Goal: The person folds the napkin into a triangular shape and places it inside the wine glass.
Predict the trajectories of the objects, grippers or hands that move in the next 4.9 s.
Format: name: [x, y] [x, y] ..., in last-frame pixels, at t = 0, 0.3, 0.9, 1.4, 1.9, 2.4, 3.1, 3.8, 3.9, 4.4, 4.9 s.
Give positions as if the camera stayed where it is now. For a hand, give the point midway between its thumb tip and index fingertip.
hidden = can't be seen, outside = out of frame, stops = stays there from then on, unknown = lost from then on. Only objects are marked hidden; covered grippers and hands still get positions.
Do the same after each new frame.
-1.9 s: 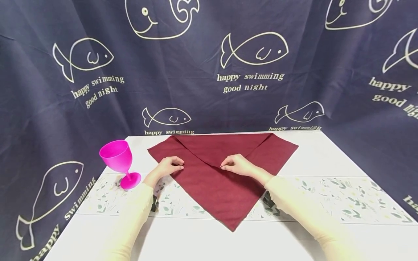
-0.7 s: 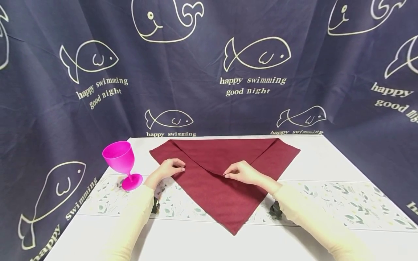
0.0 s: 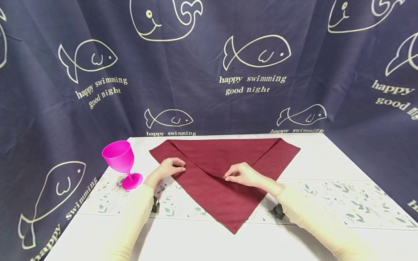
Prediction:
left hand: [188, 168] [188, 168] [188, 168] [188, 168] [188, 168] [188, 168] [189, 171] [188, 176] [189, 176] [188, 174] [189, 172]
right hand: [229, 180] [230, 183] [230, 187] [231, 193] [233, 196] [233, 198] [252, 175] [265, 174] stops

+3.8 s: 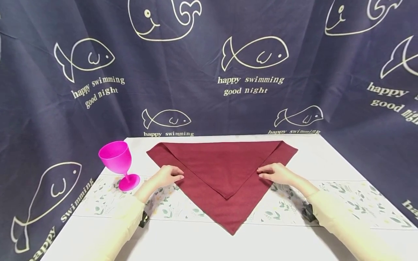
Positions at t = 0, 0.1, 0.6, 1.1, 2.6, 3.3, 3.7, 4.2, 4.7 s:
dark red cloth napkin: [223, 173] [223, 173] [223, 170] [223, 168] [223, 165] stops

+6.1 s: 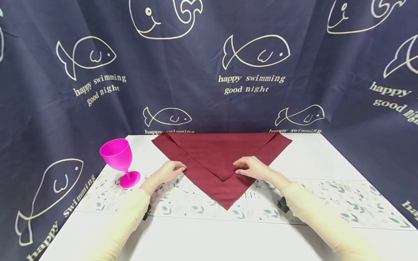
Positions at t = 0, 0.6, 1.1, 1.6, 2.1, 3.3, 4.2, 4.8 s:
right hand: [239, 169] [228, 178] [227, 179] [227, 179] [228, 178] [229, 182] [228, 190] [228, 194]

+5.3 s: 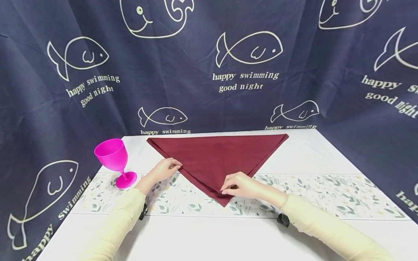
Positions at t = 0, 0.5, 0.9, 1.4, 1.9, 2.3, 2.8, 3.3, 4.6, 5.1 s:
left hand: [184, 167] [185, 167] [185, 167] [184, 169] [185, 169] [186, 169] [188, 171] [199, 173] [212, 192] [211, 194]
right hand: [225, 193] [226, 197] [227, 201] [228, 202] [229, 205] [229, 206] [230, 203] [232, 202] [236, 195] [238, 190]

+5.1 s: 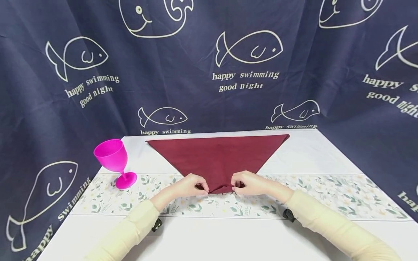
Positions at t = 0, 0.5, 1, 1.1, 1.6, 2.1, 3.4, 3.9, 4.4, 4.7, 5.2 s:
left hand: [211, 195] [211, 195] [214, 194] [214, 193] [214, 191] [214, 190] [214, 190] [215, 188] [217, 189] [217, 191] [218, 185]
right hand: [238, 190] [237, 186] [237, 188] [237, 189] [239, 186] [240, 186] [234, 185] [230, 187] [231, 189] [231, 186] [231, 183]

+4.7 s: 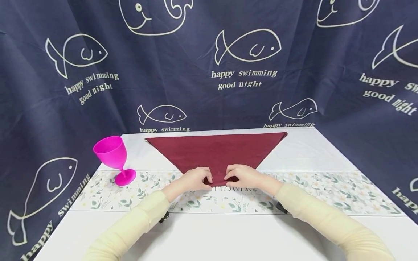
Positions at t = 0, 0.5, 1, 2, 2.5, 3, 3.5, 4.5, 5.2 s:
left hand: [215, 188] [217, 182] [217, 178] [218, 174] [217, 173] [216, 172] [215, 172] [218, 177] [218, 173]
right hand: [229, 183] [229, 180] [227, 179] [227, 174] stops

